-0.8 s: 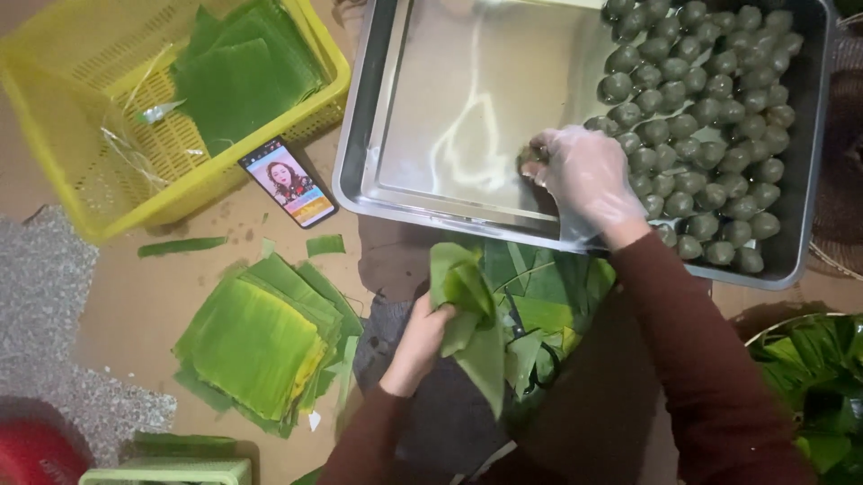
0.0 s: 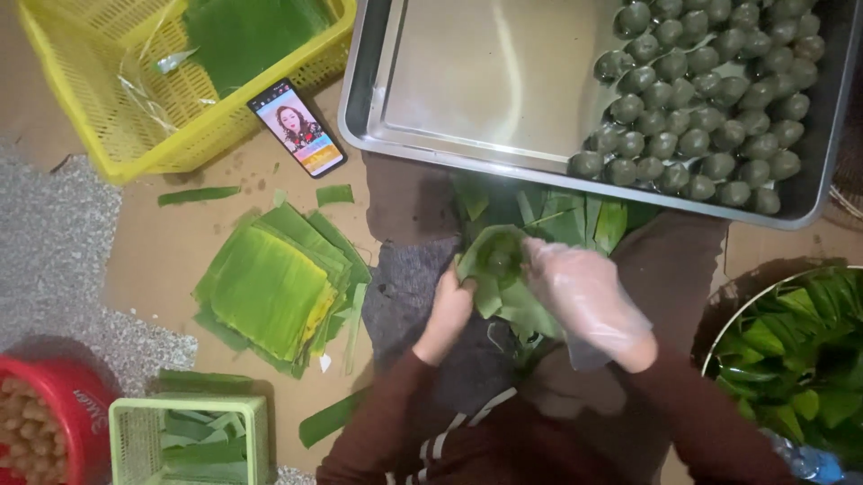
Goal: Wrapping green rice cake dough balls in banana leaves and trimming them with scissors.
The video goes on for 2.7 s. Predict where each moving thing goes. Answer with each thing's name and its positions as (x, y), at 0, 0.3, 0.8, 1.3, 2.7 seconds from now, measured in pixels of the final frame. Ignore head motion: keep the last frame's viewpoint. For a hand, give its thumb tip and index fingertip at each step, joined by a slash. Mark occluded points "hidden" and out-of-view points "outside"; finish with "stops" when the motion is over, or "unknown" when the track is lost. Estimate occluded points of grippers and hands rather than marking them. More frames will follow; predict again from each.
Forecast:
green banana leaf wrapper: (503, 279) (499, 292) (499, 322) (503, 319) (506, 350)
dark green dough ball: (502, 256) (500, 274) (498, 305) (492, 303) hidden
left hand: (473, 286)/(476, 255) (487, 305)/(482, 272) (483, 327)/(486, 289) (469, 331)/(470, 291) (494, 383)/(499, 322)
right hand: (528, 264)/(529, 247) (511, 293)/(522, 272) (514, 323)/(513, 306) (552, 326)/(536, 285) (506, 370)/(511, 320)

